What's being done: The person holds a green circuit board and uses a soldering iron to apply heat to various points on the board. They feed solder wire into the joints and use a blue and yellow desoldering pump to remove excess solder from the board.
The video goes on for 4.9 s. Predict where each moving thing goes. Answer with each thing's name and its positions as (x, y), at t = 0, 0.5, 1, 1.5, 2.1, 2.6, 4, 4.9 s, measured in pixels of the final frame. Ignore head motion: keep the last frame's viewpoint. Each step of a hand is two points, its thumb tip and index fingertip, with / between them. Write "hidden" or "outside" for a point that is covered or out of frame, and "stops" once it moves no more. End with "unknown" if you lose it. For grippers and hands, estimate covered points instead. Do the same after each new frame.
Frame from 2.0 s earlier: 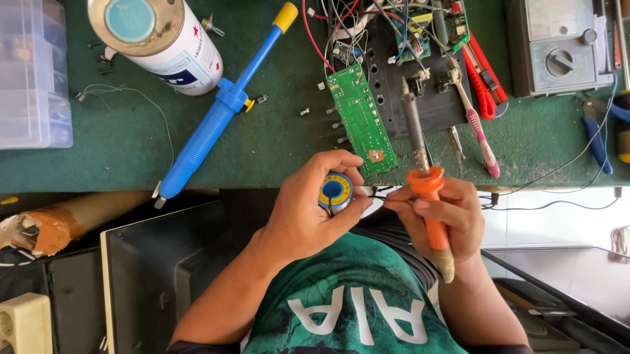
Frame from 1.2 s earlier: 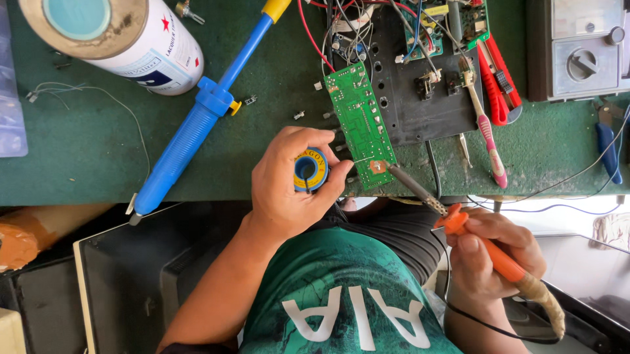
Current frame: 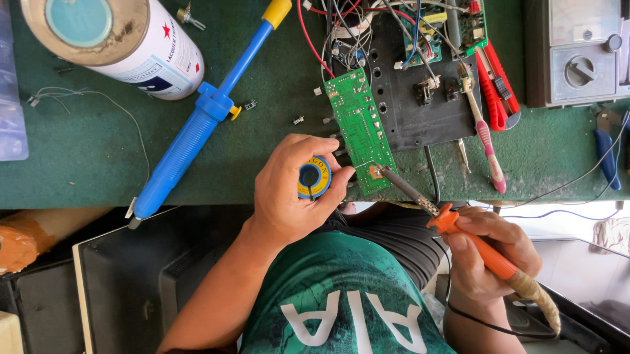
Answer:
orange soldering iron: (446, 220) (445, 220) (448, 221) (444, 216) (442, 216) (443, 214) (552, 255) (552, 234)
blue and yellow solder spool: (312, 177) (312, 177) (309, 174) (313, 174) (317, 174) (282, 160) (276, 167) (276, 167)
blue and yellow desoldering pump: (211, 106) (211, 106) (211, 106) (211, 106) (211, 106) (211, 106) (359, 272) (374, 260)
left hand: (348, 168)/(334, 148) (348, 167)/(335, 147) (345, 161)/(328, 141) (348, 162)/(333, 142) (351, 163)/(338, 142) (309, 156)/(286, 130) (384, 330)/(373, 255) (391, 309)/(377, 249)
right hand: (458, 233)/(467, 225) (455, 231)/(465, 224) (459, 232)/(467, 224) (455, 229)/(462, 219) (454, 229)/(462, 220) (454, 226)/(463, 218) (582, 281)/(575, 268) (581, 259)/(587, 243)

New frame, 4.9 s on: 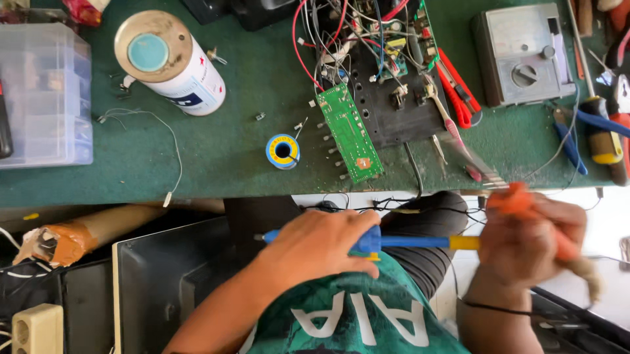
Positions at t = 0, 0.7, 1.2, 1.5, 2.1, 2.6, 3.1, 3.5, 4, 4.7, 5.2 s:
orange soldering iron: (512, 203) (427, 193) (420, 191) (423, 192) (421, 190) (421, 190) (422, 190) (422, 190) (424, 190) (509, 213) (503, 199)
blue and yellow desoldering pump: (364, 240) (276, 134) (296, 123) (300, 121) (307, 120) (306, 121) (308, 121) (313, 120) (341, 130) (371, 247) (374, 233)
left hand: (378, 277)/(365, 228) (285, 181)/(296, 100) (303, 164)/(310, 86) (309, 164)/(315, 86) (318, 158)/(322, 83) (318, 160)/(322, 84) (321, 158)/(325, 84) (327, 159)/(330, 84) (368, 163)/(362, 108) (384, 301)/(359, 236) (383, 277)/(370, 220)
right hand: (536, 220)/(541, 207) (436, 198)/(445, 195) (430, 195)/(438, 193) (434, 196)/(441, 194) (433, 194)/(441, 192) (434, 192)/(440, 193) (433, 192)/(441, 192) (433, 192)/(441, 192) (436, 192)/(443, 192) (567, 247)/(541, 223) (519, 226)/(529, 207)

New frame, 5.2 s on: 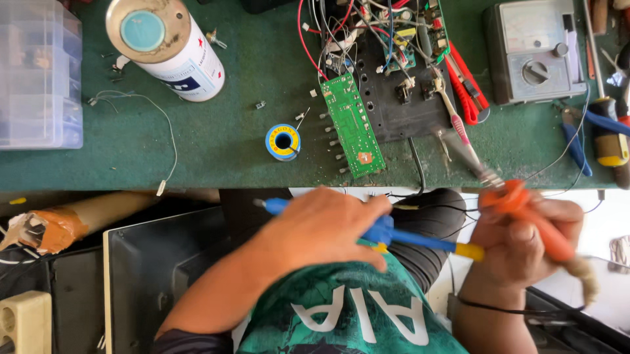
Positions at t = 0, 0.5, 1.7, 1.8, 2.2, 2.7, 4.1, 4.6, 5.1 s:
orange soldering iron: (510, 200) (433, 192) (426, 192) (426, 192) (426, 191) (426, 191) (491, 221) (501, 181) (391, 149)
blue and yellow desoldering pump: (376, 229) (253, 134) (312, 120) (314, 121) (319, 121) (322, 121) (374, 245) (352, 225) (231, 110)
left hand: (383, 275)/(372, 216) (243, 189)/(275, 106) (324, 169)/(324, 87) (329, 169)/(328, 87) (336, 169)/(336, 88) (340, 169)/(340, 87) (386, 305)/(362, 230) (364, 285)/(348, 209) (234, 145)/(213, 99)
right hand: (525, 228)/(536, 208) (449, 199)/(453, 194) (439, 199)/(443, 194) (439, 199)/(443, 194) (440, 197)/(445, 192) (441, 196)/(445, 193) (544, 265)/(526, 235) (532, 228)/(529, 197) (351, 178)/(375, 160)

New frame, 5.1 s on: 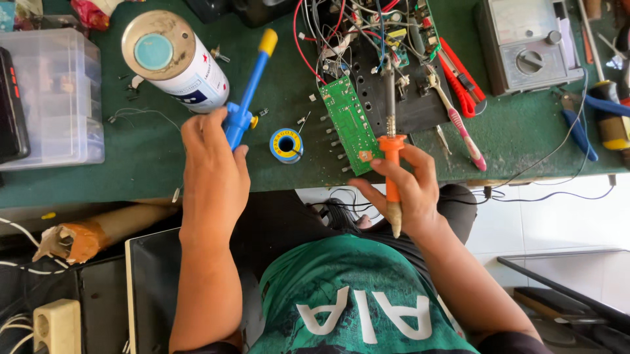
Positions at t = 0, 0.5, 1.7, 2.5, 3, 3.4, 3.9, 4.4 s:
orange soldering iron: (392, 146) (431, 141) (409, 181) (392, 187) (392, 186) (426, 164) (434, 163) (434, 158)
long green circuit board: (350, 125) (366, 125) (373, 144) (359, 158) (363, 150) (389, 130) (382, 133) (394, 134)
left hand: (242, 150)/(221, 108) (244, 133)/(233, 104) (357, 189)/(348, 167) (339, 207)/(326, 182) (354, 209)/(322, 177) (398, 205)/(376, 166) (387, 188)/(383, 160) (386, 186)/(388, 163)
right hand: (355, 176)/(376, 157) (386, 172)/(417, 158) (365, 207)/(401, 198) (361, 212)/(387, 197) (368, 211)/(386, 200) (387, 193)/(423, 173) (393, 191)/(424, 181) (400, 185)/(427, 173)

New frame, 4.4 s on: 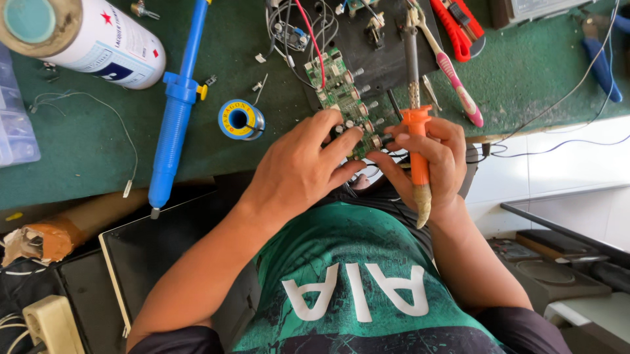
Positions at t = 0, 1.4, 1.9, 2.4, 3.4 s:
left hand: (362, 157)/(360, 129) (344, 139)/(346, 136) (349, 135)/(349, 134) (349, 135)/(352, 128) (361, 128)/(348, 140)
right hand: (378, 154)/(406, 138) (375, 150)/(404, 140) (373, 147)/(404, 138) (376, 146)/(403, 135) (387, 140)/(407, 128)

